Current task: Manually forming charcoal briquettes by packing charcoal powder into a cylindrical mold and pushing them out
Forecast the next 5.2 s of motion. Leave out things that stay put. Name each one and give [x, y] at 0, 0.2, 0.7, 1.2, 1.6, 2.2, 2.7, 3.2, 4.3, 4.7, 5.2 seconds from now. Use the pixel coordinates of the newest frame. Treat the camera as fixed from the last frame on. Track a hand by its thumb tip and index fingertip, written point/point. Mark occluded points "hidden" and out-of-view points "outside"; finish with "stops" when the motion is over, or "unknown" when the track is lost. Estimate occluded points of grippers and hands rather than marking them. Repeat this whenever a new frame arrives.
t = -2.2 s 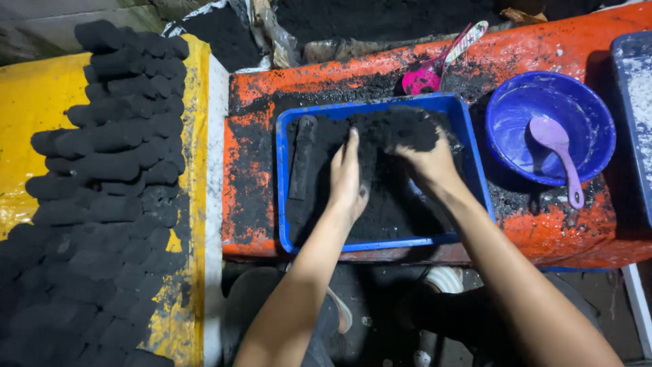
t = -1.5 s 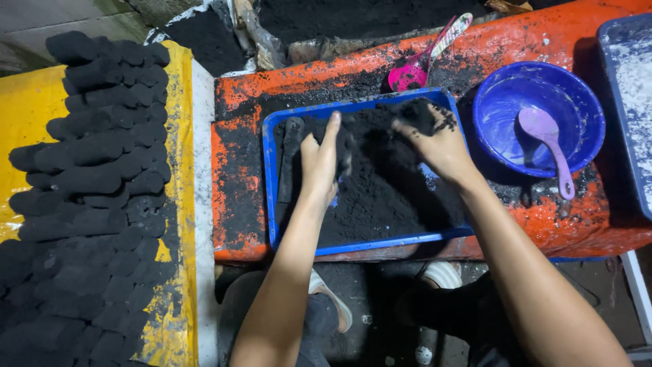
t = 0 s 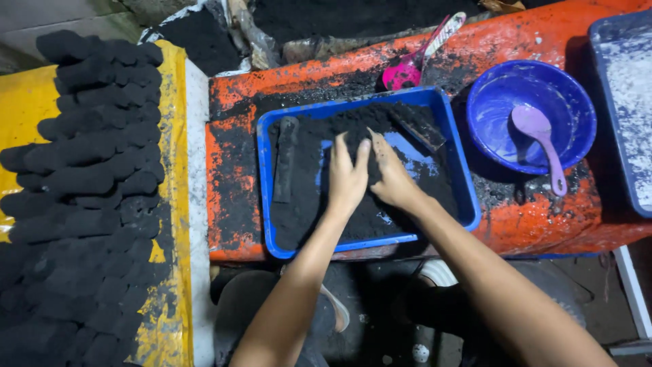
black charcoal powder: [359, 141] [369, 141] [364, 139] [367, 139] [368, 135] [364, 155] [361, 145] [370, 147] stops
left hand: [366, 144]/[353, 131] [354, 113]/[337, 113] [329, 100]/[330, 116] [345, 107]/[348, 121] [349, 112]/[347, 117] [374, 162]/[342, 142] [323, 113]/[316, 131] [330, 105]/[343, 134] [343, 117]/[330, 147] [377, 160]/[347, 133] [337, 119]/[326, 127]
right hand: [368, 180]/[366, 131] [360, 158]/[369, 113] [386, 109]/[385, 115] [374, 114]/[380, 124] [373, 128]/[378, 118] [368, 207]/[371, 132] [357, 156]/[346, 126] [388, 98]/[382, 106] [390, 127]/[389, 119] [375, 213]/[375, 136] [362, 159]/[375, 131]

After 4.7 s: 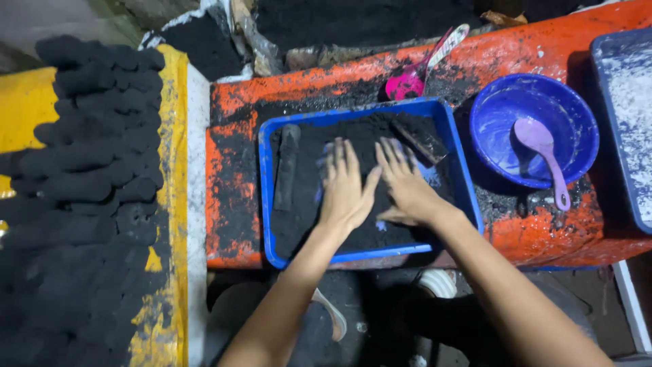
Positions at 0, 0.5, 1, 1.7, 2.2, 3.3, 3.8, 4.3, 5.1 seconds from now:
black charcoal powder: [368, 158] [366, 157] [366, 157] [363, 158] [368, 157] [363, 152] [361, 176] [357, 152] [374, 149]
left hand: [378, 171]/[348, 142] [339, 129]/[327, 135] [325, 114]/[336, 135] [348, 138]/[340, 133] [386, 166]/[360, 141] [343, 113]/[337, 128] [333, 143]/[332, 148] [386, 162]/[363, 144] [331, 114]/[342, 141]
right hand: [375, 223]/[376, 146] [363, 168]/[376, 140] [370, 133]/[362, 137] [374, 140]/[370, 129] [363, 207]/[361, 171] [370, 141]/[369, 141] [414, 180]/[410, 163] [350, 206]/[359, 146] [377, 147]/[375, 139]

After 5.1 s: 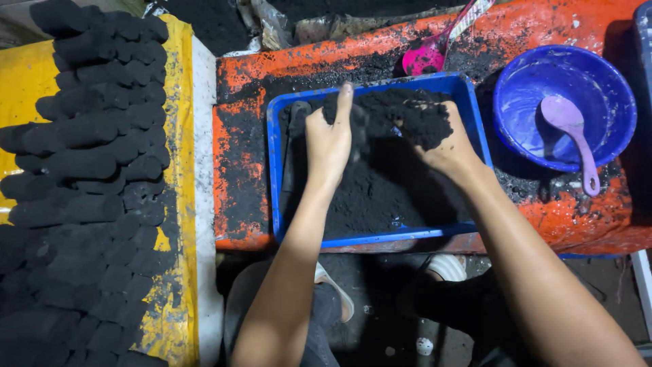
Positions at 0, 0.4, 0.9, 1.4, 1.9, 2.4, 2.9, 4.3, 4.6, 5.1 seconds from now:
black charcoal powder: [392, 127] [386, 148] [378, 135] [383, 132] [389, 138] [384, 156] [384, 148] [374, 140] [390, 125] [389, 117]
left hand: [347, 88]/[358, 118] [375, 108]/[360, 139] [394, 139]/[367, 115] [338, 88]/[348, 86] [360, 97]/[359, 126] [386, 146]/[346, 129] [369, 104]/[363, 106] [391, 137]/[363, 115] [376, 95]/[365, 93] [345, 85]/[353, 94]
right hand: [395, 125]/[393, 116] [410, 144]/[402, 125] [375, 191]/[385, 123] [376, 147]/[382, 94] [394, 131]/[392, 111] [402, 215]/[402, 125] [366, 156]/[368, 127] [369, 185]/[373, 122] [377, 129]/[380, 124] [401, 132]/[403, 90]

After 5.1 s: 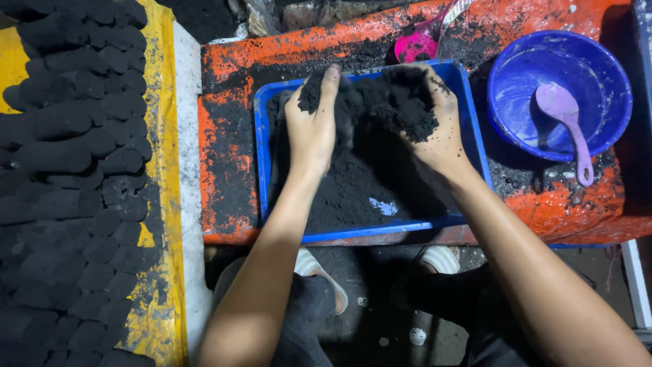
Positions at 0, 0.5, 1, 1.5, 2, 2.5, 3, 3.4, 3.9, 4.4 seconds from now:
metal cylindrical mold: [433, 110] [433, 110] [433, 110] [433, 110] [433, 110] [418, 107] [378, 84] [382, 85] [382, 85] [372, 96]
black charcoal powder: [379, 107] [375, 149] [373, 127] [361, 115] [378, 131] [384, 144] [376, 141] [375, 137] [370, 154] [365, 159]
left hand: [332, 72]/[341, 82] [353, 104]/[333, 114] [378, 114]/[353, 107] [311, 75]/[336, 81] [378, 102]/[359, 108] [419, 159]/[363, 120] [347, 87]/[347, 93] [359, 102]/[347, 98] [360, 128]/[346, 109] [341, 109]/[327, 85]
right hand: [390, 123]/[393, 78] [427, 164]/[414, 107] [366, 167]/[373, 112] [382, 111]/[382, 106] [387, 133]/[388, 126] [389, 191]/[385, 128] [370, 156]/[371, 112] [381, 147]/[368, 113] [378, 116]/[402, 88] [399, 125]/[384, 93]

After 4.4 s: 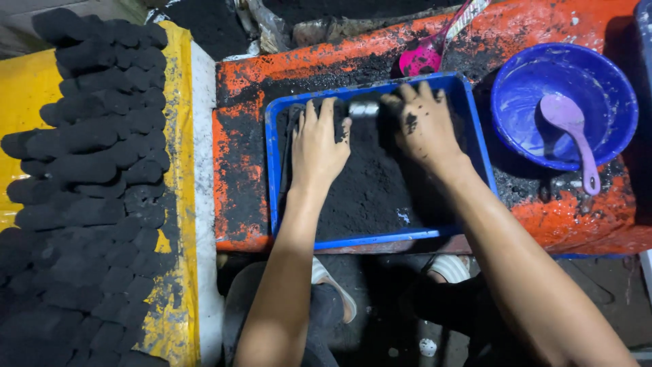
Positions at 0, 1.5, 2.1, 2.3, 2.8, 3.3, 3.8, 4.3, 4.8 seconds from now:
metal cylindrical mold: [377, 108] [418, 128] stops
black charcoal powder: [371, 168] [376, 140] [375, 137] [377, 142] [381, 157] [379, 162] [351, 166] [372, 137] [382, 138]
left hand: [347, 121]/[334, 99] [363, 127]/[349, 107] [360, 100]/[366, 122] [370, 115]/[366, 126] [360, 137]/[357, 150] [351, 158]/[359, 143] [334, 125]/[324, 148] [340, 125]/[334, 101] [341, 129]/[340, 92]
right hand: [404, 136]/[389, 105] [382, 136]/[391, 101] [390, 104]/[393, 113] [389, 114]/[397, 132] [408, 142]/[405, 138] [412, 160]/[402, 128] [358, 184]/[347, 150] [365, 149]/[370, 116] [401, 135]/[394, 101]

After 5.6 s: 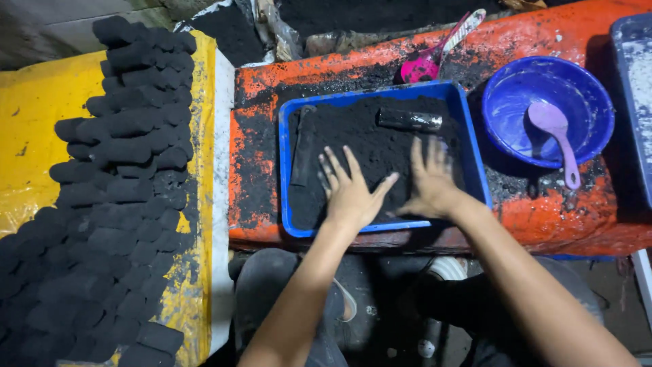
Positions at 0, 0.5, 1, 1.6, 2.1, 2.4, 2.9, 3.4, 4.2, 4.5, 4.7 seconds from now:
black charcoal powder: [385, 168] [379, 135] [387, 137] [390, 146] [385, 145] [389, 161] [383, 117] [385, 136] [383, 156] [394, 153] [384, 137]
left hand: [394, 176]/[346, 147] [353, 115]/[341, 123] [345, 103]/[353, 118] [356, 106]/[354, 117] [364, 118]/[356, 126] [387, 149]/[349, 125] [367, 100]/[348, 103] [346, 101]/[353, 117] [360, 129]/[355, 102] [394, 149]/[366, 126] [401, 139]/[373, 121]
right hand: [399, 217]/[417, 138] [371, 143]/[390, 107] [417, 94]/[414, 109] [430, 92]/[429, 110] [407, 119]/[410, 114] [396, 205]/[407, 128] [373, 117]/[382, 113] [419, 80]/[417, 91] [419, 134]/[412, 101] [394, 184]/[406, 124] [385, 165]/[397, 116]

